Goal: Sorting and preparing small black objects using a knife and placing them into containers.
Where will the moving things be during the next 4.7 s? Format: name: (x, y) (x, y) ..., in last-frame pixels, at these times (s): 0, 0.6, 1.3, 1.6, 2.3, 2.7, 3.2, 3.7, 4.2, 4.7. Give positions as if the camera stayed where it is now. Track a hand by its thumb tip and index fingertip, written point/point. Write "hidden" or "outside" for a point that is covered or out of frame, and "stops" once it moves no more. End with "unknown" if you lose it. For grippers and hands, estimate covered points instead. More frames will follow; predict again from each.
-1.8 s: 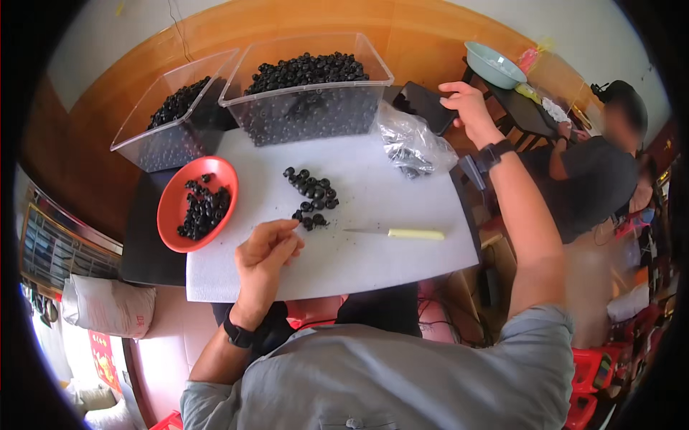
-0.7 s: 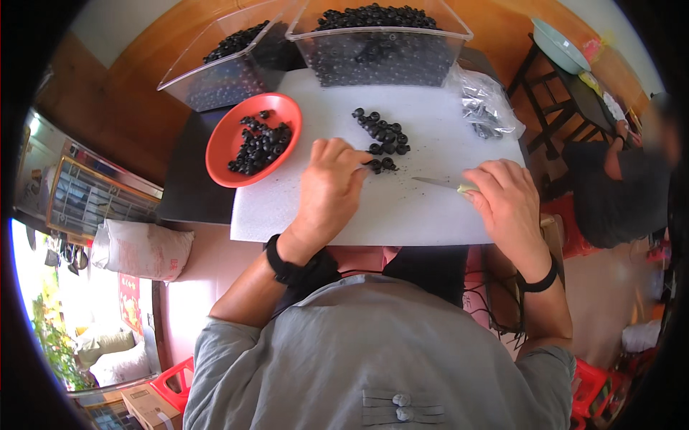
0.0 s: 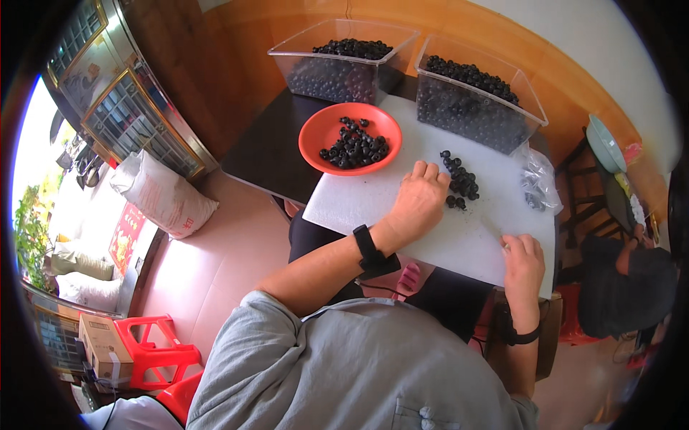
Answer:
small knife with pale yellow handle: (501, 236) (482, 234) (481, 228) (469, 227) (472, 231) (469, 229) (466, 230) (491, 231) (490, 231) (488, 237)
small round black piece: (433, 200) (424, 203) (431, 202) (439, 205) (443, 217) (443, 219) (440, 217) hidden hidden hidden
left hand: (436, 191)/(443, 183) (419, 211)/(426, 195) (419, 203)/(432, 196) (433, 213)/(443, 202) (437, 217)/(452, 209) (438, 222)/(454, 210) (434, 221)/(453, 213) (361, 148)/(376, 135) (442, 198)/(444, 191) (432, 198)/(438, 193)
right hand: (507, 250)/(507, 238) (483, 235)/(486, 232) (481, 228)/(485, 231) (470, 224)/(474, 228) (470, 227)/(476, 235) (468, 226)/(475, 236) (462, 228)/(474, 236) (492, 231)/(496, 239) (490, 232)/(497, 241) (486, 234)/(494, 242)

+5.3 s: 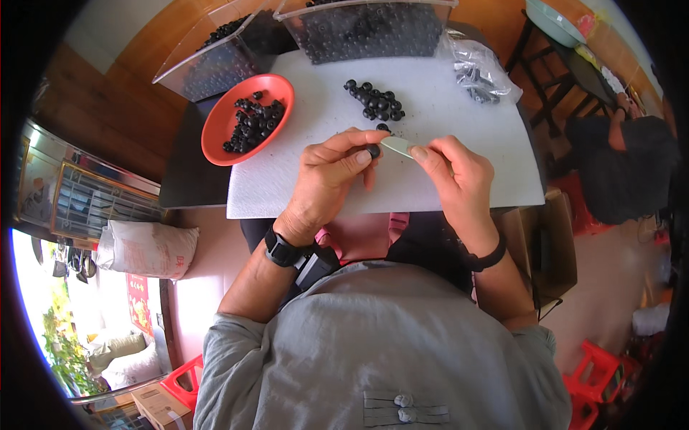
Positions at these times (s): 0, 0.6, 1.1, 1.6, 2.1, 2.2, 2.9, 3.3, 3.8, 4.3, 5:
small knife with pale yellow handle: (416, 153) (411, 155) (407, 163) (407, 156) (448, 145) (460, 145) (455, 138) (453, 135) (451, 133) (451, 133) (444, 136)
left hand: (370, 154)/(384, 134) (372, 159)/(388, 140) (373, 160)/(389, 144) (372, 161)/(388, 143) (251, 111)/(259, 95) (303, 121)/(310, 108) (367, 118)/(365, 107) (388, 107)/(388, 97) (386, 99)/(387, 91) (384, 92)/(385, 85) (393, 94)/(394, 89)
right hand: (416, 148)/(429, 158) (412, 152)/(428, 161) (407, 159)/(424, 164) (410, 153)/(425, 161) (449, 146)/(460, 152) (462, 150)/(472, 152) (446, 138)/(462, 144) (444, 136)/(457, 141) (444, 138)/(457, 141) (443, 138)/(458, 143) (438, 139)/(453, 143)

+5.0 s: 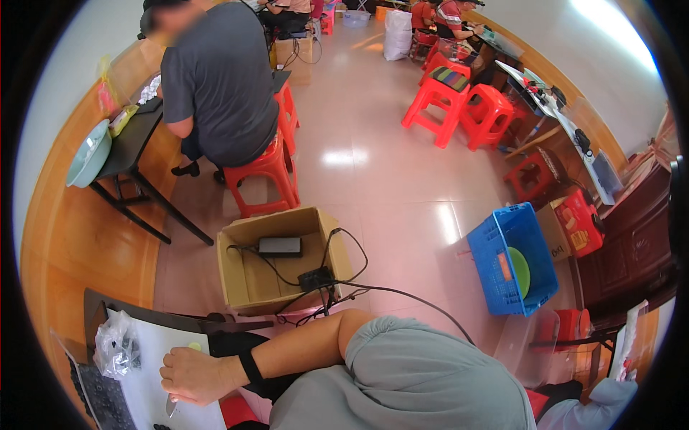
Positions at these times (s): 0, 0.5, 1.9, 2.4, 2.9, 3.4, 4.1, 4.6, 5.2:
small knife with pale yellow handle: (175, 396) (184, 384) outside outside outside outside outside outside outside
left hand: (153, 389)/(149, 384) outside outside outside outside outside outside outside outside
right hand: (179, 400)/(179, 387) (186, 385)/(187, 376) outside/(196, 427) outside outside outside outside outside outside

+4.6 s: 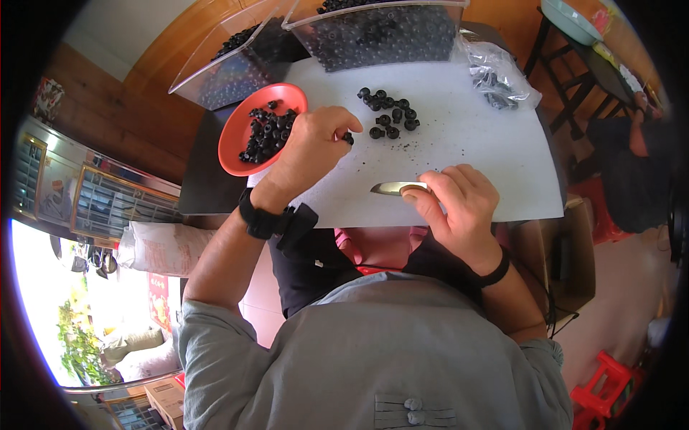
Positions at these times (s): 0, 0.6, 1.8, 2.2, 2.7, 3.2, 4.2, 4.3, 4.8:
small knife with pale yellow handle: (416, 188) (392, 186) (418, 178) (419, 171) (405, 171) (404, 173) (410, 177) (412, 176) (450, 162)
small round black piece: (348, 138) (338, 158) (362, 159) (361, 166) (365, 170) (364, 171) (362, 168) (350, 163) hidden
left hand: (343, 144)/(353, 131) (335, 164)/(338, 155) (357, 161)/(374, 147) (358, 168)/(372, 151) (362, 172)/(379, 153) (363, 172)/(379, 157) (352, 174)/(366, 155) (341, 169)/(352, 149) (355, 140)/(356, 128)
right hand: (408, 192)/(427, 184) (391, 188)/(404, 187) (416, 177)/(433, 178) (417, 172)/(436, 176) (402, 170)/(421, 176) (400, 173)/(419, 177) (409, 175)/(422, 179) (413, 175)/(426, 179) (453, 162)/(464, 167)

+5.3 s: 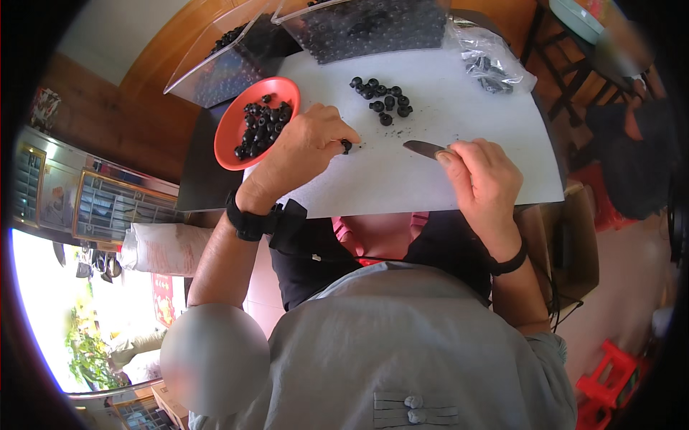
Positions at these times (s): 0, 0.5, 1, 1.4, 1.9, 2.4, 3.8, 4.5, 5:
small knife with pale yellow handle: (444, 154) (434, 151) (455, 140) (431, 166) (418, 160) (413, 159) (461, 145) (452, 152) (414, 156)
small round black piece: (346, 145) (338, 142) (350, 142) (360, 142) (374, 160) (370, 161) hidden hidden hidden
small round black piece: (385, 119) (385, 119) (385, 119) (385, 119) (385, 119) (385, 119) (385, 119) (373, 119) (347, 154)
left hand: (341, 141)/(354, 132) (334, 144)/(340, 140) (379, 153)/(371, 146) (367, 148)/(374, 137) (373, 159)/(388, 141) (374, 165)/(391, 143) (277, 124)/(280, 108) (352, 125)/(359, 120) (329, 158)/(339, 145)
right hand: (445, 153)/(457, 154) (441, 151)/(450, 148) (472, 147)/(474, 140) (434, 162)/(439, 161) (420, 162)/(432, 163) (412, 161)/(428, 166) (467, 149)/(469, 144) (446, 159)/(455, 152) (416, 166)/(423, 162)

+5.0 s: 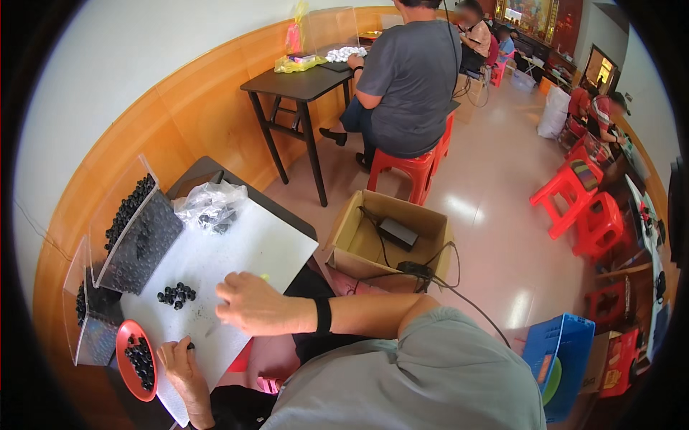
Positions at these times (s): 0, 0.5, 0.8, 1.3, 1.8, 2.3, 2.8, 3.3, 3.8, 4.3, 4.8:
small knife with pale yellow handle: (223, 314) (219, 324) (214, 323) (221, 308) (215, 319) (216, 323) (215, 323) (220, 320) (219, 324) (228, 305) (235, 298)
left hand: (190, 355)/(187, 342) (189, 356)/(185, 344) (192, 358)/(186, 344) (196, 340)/(195, 325) (200, 344)/(193, 323) (202, 345)/(198, 326) (203, 346)/(196, 327) (208, 345)/(202, 327) (203, 345)/(201, 330) (144, 361)/(135, 346) (196, 300)/(175, 274)
right hand: (230, 318)/(231, 312) (222, 327)/(223, 319) (219, 331)/(221, 321) (220, 309)/(227, 303) (214, 318)/(225, 313) (216, 322)/(225, 315) (216, 320)/(223, 314) (221, 318)/(225, 314) (220, 322)/(225, 316) (228, 303)/(233, 297) (236, 296)/(241, 288)

